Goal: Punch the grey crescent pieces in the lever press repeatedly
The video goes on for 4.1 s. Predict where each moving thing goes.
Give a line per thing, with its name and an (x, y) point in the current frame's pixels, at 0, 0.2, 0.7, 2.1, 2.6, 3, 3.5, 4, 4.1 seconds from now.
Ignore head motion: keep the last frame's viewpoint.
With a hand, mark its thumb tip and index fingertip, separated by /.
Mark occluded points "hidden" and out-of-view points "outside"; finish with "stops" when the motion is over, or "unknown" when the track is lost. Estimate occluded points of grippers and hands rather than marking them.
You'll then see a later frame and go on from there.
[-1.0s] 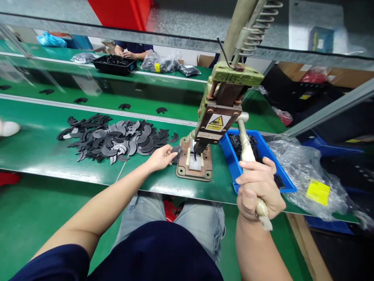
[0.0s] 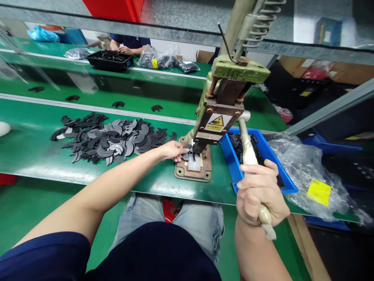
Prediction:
tape-wrapped press lever: (251, 166) (266, 167) outside stops
grey crescent piece: (187, 148) (188, 149) (175, 159) (200, 179) hidden hidden hidden hidden hidden
black clip with crescent attached: (193, 154) (194, 154) (183, 161) (204, 180) hidden hidden hidden hidden hidden
black plastic clip: hidden hidden hidden hidden hidden hidden (252, 165) (236, 172) (208, 179)
left hand: (192, 151)/(182, 153) (193, 151)/(182, 153) (179, 158)/(171, 162) (192, 183)/(200, 174) (173, 166)/(172, 163) (173, 165)/(171, 164) (174, 165)/(172, 165) (177, 173)/(178, 166) (187, 188)/(193, 176)
right hand: (249, 191)/(243, 200) (276, 182)/(262, 197) (224, 162)/(233, 152) (213, 176)/(209, 175) unknown

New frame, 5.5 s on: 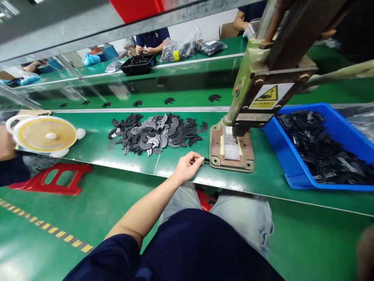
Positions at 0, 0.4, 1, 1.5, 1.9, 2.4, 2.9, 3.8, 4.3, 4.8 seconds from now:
tape-wrapped press lever: (348, 73) (348, 73) (348, 73) (348, 73) (348, 73) (348, 73) (348, 73) (296, 130) (281, 147) (298, 148)
black plastic clip: (205, 160) (203, 160) (204, 169) (214, 183) (214, 184) (225, 186) (227, 142) stops
left hand: (202, 158)/(200, 160) (202, 158)/(200, 160) (200, 167)/(200, 167) (207, 184)/(208, 180) (208, 186)/(210, 181) (218, 187)/(215, 179) (224, 143)/(227, 143) (202, 125)/(199, 122) (204, 134)/(199, 132) (209, 129)/(198, 132)

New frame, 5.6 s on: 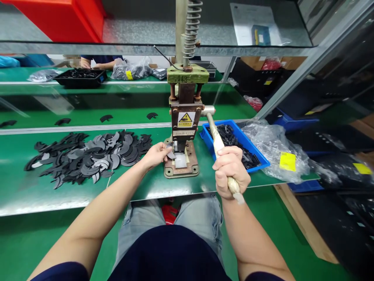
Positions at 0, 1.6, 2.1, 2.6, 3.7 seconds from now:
tape-wrapped press lever: (220, 148) (223, 148) (223, 144) (221, 141) (223, 148)
grey crescent piece: hidden hidden hidden (146, 137) (171, 147)
left hand: (175, 148)/(168, 151) (165, 152)/(167, 151) (151, 137)/(143, 133) (145, 137)/(143, 135) (175, 150)/(169, 151)
right hand: (217, 171)/(218, 177) (217, 168)/(218, 175) (217, 169)/(220, 173) (219, 165)/(223, 169) (217, 167)/(219, 175)

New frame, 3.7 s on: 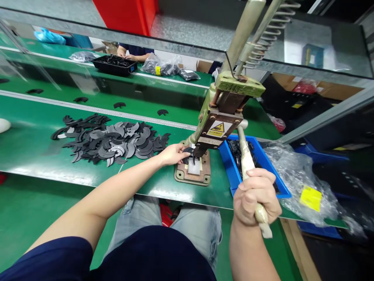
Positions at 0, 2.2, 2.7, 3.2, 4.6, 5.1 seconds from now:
tape-wrapped press lever: (249, 169) hidden hidden hidden (372, 135) (372, 135)
black plastic clip: (194, 158) hidden hidden (187, 172) (214, 168) hidden
grey crescent piece: (194, 159) hidden hidden (183, 181) (213, 174) hidden
grey crescent piece: (188, 151) (167, 169) (168, 170) (173, 189) (210, 167) hidden
left hand: (192, 155)/(185, 154) (175, 180)/(170, 173) (176, 182)/(161, 182) (181, 184)/(166, 188) (167, 172)/(169, 168) (170, 177)/(170, 175)

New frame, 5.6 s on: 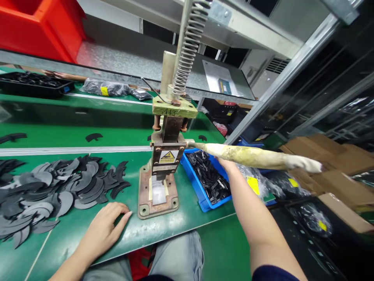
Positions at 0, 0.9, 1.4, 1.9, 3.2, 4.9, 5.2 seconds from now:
tape-wrapped press lever: (254, 157) (254, 157) (254, 157) (254, 157) (254, 157) hidden (199, 186)
black plastic clip: hidden hidden hidden (138, 217) (134, 223) (156, 180) (156, 180)
left hand: (129, 215)/(129, 214) (132, 211)/(127, 210) (128, 206)/(130, 202) (133, 226)/(137, 214) (129, 232)/(133, 222) (150, 184)/(155, 181) (128, 176)/(131, 171)

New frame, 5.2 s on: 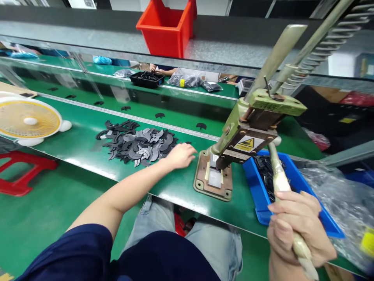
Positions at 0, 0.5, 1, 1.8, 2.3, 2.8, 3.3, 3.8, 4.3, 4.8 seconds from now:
grey crescent piece: hidden (161, 132) (172, 128) (194, 168) (202, 164) (219, 166) (217, 171) (221, 171) stops
left hand: (194, 156)/(196, 154) (163, 137)/(162, 128) (172, 129)/(170, 128) (186, 169)/(184, 168) (196, 166)/(191, 167) (216, 164)/(208, 165) (219, 168)/(214, 164) (190, 151)/(187, 146) (192, 154)/(191, 151) unknown
right hand: (277, 216)/(275, 223) (279, 216)/(275, 221) (280, 215)/(275, 222) (284, 219)/(276, 224) (283, 220)/(275, 223) (284, 221)/(276, 224) (287, 221)/(278, 225) (282, 218)/(277, 224) (283, 218)/(276, 223) (286, 220)/(277, 224)

